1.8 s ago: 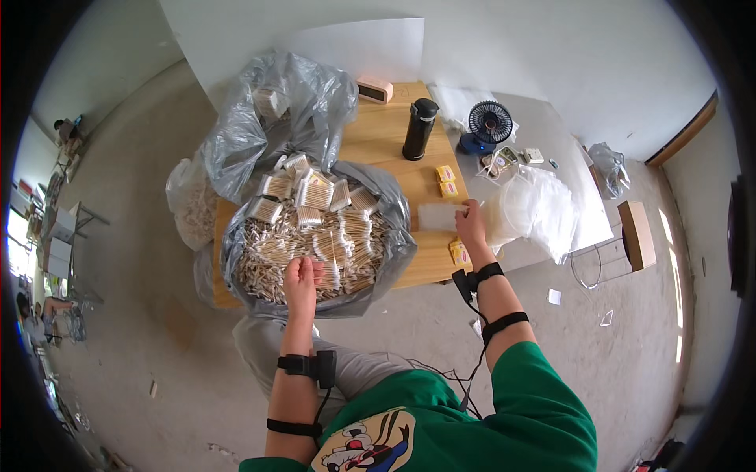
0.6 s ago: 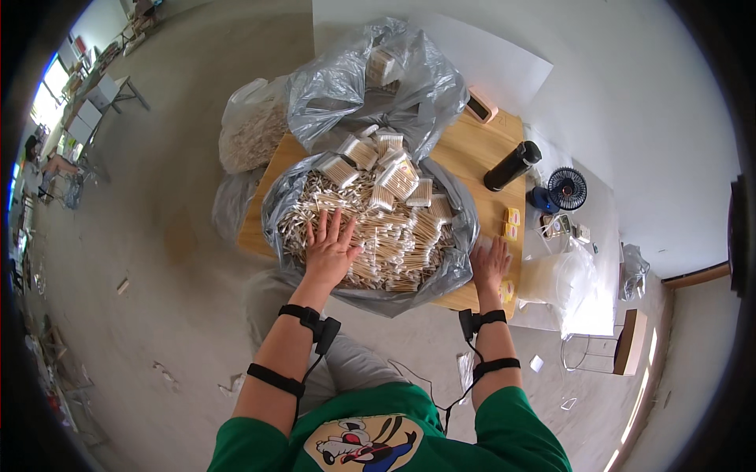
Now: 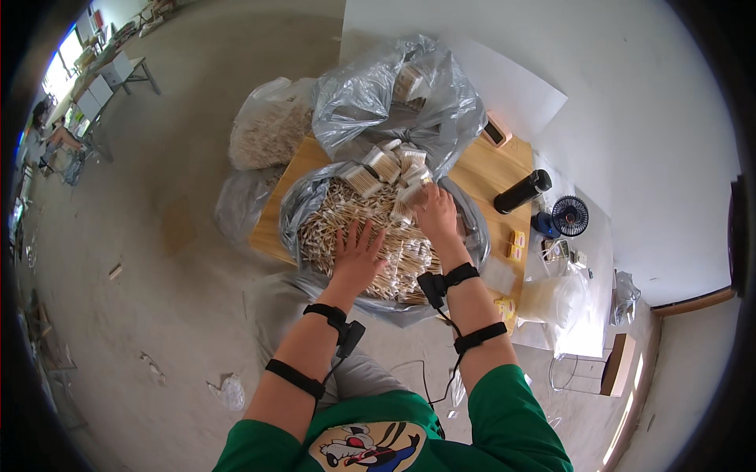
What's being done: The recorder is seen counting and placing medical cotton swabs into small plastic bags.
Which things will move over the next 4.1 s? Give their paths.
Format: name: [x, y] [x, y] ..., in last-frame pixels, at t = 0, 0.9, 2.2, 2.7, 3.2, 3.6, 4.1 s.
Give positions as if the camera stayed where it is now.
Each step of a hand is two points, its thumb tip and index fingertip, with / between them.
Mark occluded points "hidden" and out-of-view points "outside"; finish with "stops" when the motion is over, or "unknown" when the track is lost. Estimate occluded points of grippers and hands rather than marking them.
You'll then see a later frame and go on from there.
small clear plastic swab bag: [411, 198] [409, 263] [418, 269] [414, 270] [413, 279] [410, 277] [399, 258]
left hand: [385, 258]/[382, 229] [403, 257]/[407, 263] [406, 269]/[391, 268] [404, 270]/[397, 267] [405, 265]/[399, 265] [400, 255]/[397, 261] [390, 245]/[386, 250]
right hand: [418, 206]/[427, 190] [420, 274]/[419, 258] [436, 275]/[436, 270] [433, 269]/[434, 259] [426, 265]/[428, 263] [424, 256]/[426, 258] [410, 237]/[411, 239]

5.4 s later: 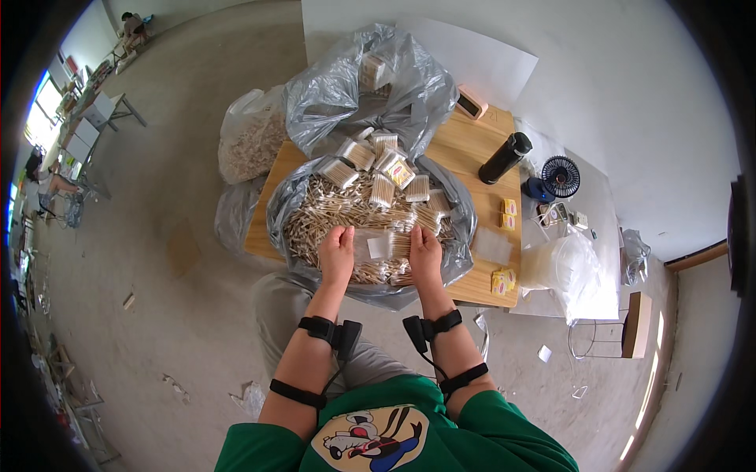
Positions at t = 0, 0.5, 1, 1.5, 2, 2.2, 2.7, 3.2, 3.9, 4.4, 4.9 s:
small clear plastic swab bag: [374, 245] [344, 233] [317, 223] [336, 233] [374, 248] [403, 266] [488, 255] hidden hidden hidden hidden
bundle of cotton swabs: [400, 245] [405, 229] [410, 214] [410, 214] [410, 214] [410, 214] [410, 214] hidden hidden hidden hidden
yellow and white paper label: [378, 247] [351, 237] [354, 235] [424, 241] [496, 276] [498, 280] hidden hidden hidden hidden hidden
left hand: [352, 228]/[347, 240] [331, 215]/[324, 224] [301, 207]/[297, 216] [315, 217]/[316, 226] [350, 226]/[353, 241] [381, 243]/[383, 256] [423, 247]/[421, 232] [396, 262]/[401, 229] [398, 265]/[398, 231] stops
right hand: [416, 227]/[411, 237] [416, 220]/[423, 214] [361, 245]/[359, 224] [429, 238]/[426, 231] [500, 281]/[505, 273] [498, 281]/[504, 276] [500, 262]/[508, 254] [472, 242]/[481, 224] [477, 248]/[488, 231] [449, 218]/[440, 198] [461, 206]/[469, 202]

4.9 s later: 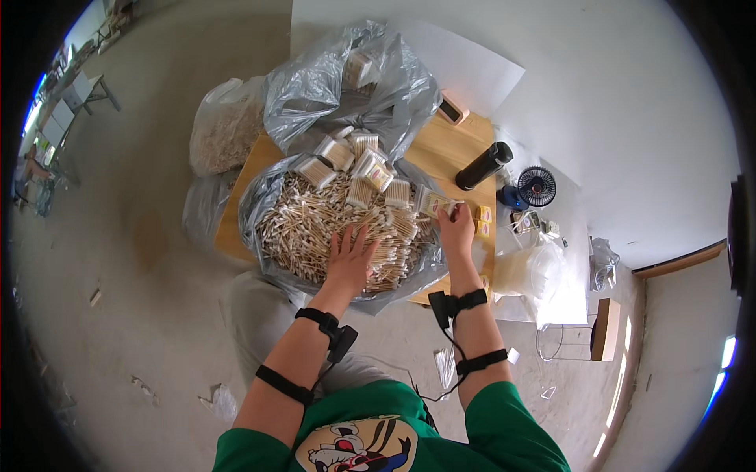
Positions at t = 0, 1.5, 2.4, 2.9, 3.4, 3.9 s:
small clear plastic swab bag: [432, 204] [404, 232] [392, 267] [390, 265] [395, 247] [385, 252]
left hand: [372, 267]/[376, 237] [378, 231]/[376, 234] [388, 262]/[382, 266] [383, 263]/[378, 264] [376, 248]/[364, 250] [375, 247]/[362, 246]
right hand: [440, 210]/[448, 206] [416, 236]/[422, 226] [396, 267]/[402, 252] [392, 258]/[402, 242] [412, 255]/[416, 256] [400, 247]/[409, 233]

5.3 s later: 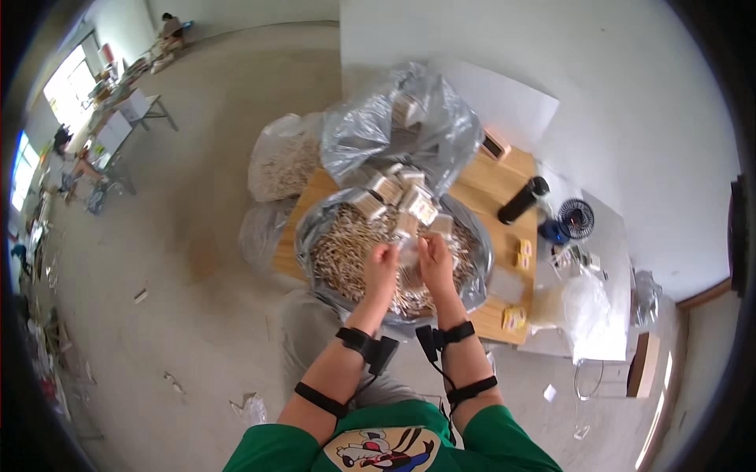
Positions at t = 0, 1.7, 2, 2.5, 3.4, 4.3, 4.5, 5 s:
small clear plastic swab bag: [409, 262] [358, 250] [365, 261] [419, 286] [503, 286] hidden hidden hidden
small clear plastic swab bag: [441, 225] [441, 225] [441, 225] [441, 225] [441, 225] [450, 228] [451, 222] [439, 267]
yellow and white paper label: hidden [376, 260] [429, 274] [513, 319] hidden hidden hidden hidden
left hand: [396, 245]/[395, 254] [348, 231]/[339, 238] [348, 245]/[349, 254] [404, 266]/[405, 274] [398, 272]/[389, 244] [405, 274]/[392, 244] [407, 275]/[393, 245] [426, 265]/[425, 273]
right hand: [422, 241]/[422, 240] [383, 269]/[382, 258] [436, 277]/[438, 275] [514, 325]/[521, 324] [512, 290]/[527, 280] [452, 235]/[467, 221] [453, 230]/[467, 218] [454, 272]/[452, 263]

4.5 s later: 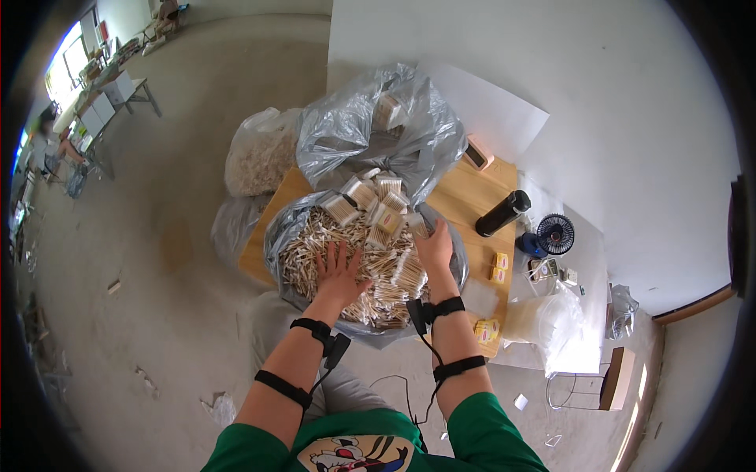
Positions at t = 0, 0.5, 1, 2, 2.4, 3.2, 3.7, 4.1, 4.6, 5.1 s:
small clear plastic swab bag: [417, 227] [402, 276] [389, 312] [396, 311] [399, 311] [388, 289] [380, 293] [378, 287] [377, 284] [378, 277]
left hand: [371, 280]/[357, 248] [389, 273]/[388, 280] [383, 304]/[382, 309] [392, 313]/[387, 312] [391, 314]/[383, 314] [374, 281]/[373, 273] [378, 277]/[376, 276] [369, 265]/[367, 266] [367, 260]/[366, 263] [375, 262]/[370, 259]
right hand: [420, 235]/[435, 222] [418, 280]/[415, 271] [396, 316]/[396, 301] [398, 316]/[409, 300] [398, 312]/[407, 296] [403, 298]/[406, 287] [389, 278]/[391, 278] [394, 270]/[396, 272] [395, 269]/[396, 269] [382, 257]/[383, 257]

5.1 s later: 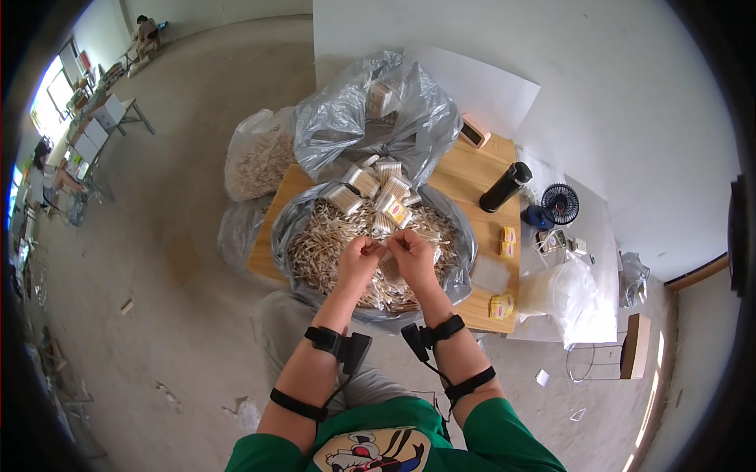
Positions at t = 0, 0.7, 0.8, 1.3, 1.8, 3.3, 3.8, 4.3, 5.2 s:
small clear plastic swab bag: [389, 260] [393, 263] [391, 267] [379, 262] [348, 249] [422, 286] [451, 295] [488, 269] [488, 271]
bundle of cotton swabs: hidden [399, 263] [397, 266] [401, 262] [418, 251] [419, 252] [419, 252] [419, 252] hidden
yellow and white paper label: hidden hidden hidden [379, 263] [350, 249] [497, 300] stops
left hand: [384, 247]/[379, 245] [379, 253]/[376, 259] [377, 252]/[375, 261] [363, 247]/[355, 259] [333, 232]/[324, 242] [392, 269]/[394, 277] [422, 286]/[421, 289] [378, 270]/[365, 238] [381, 271]/[365, 239]
right hand: [390, 241]/[391, 241] [419, 245]/[408, 250] [415, 245]/[405, 253] [416, 245]/[410, 253] [433, 237]/[431, 245] [497, 306]/[504, 305] [468, 300]/[477, 291] [481, 274]/[498, 258] [405, 265]/[405, 243]

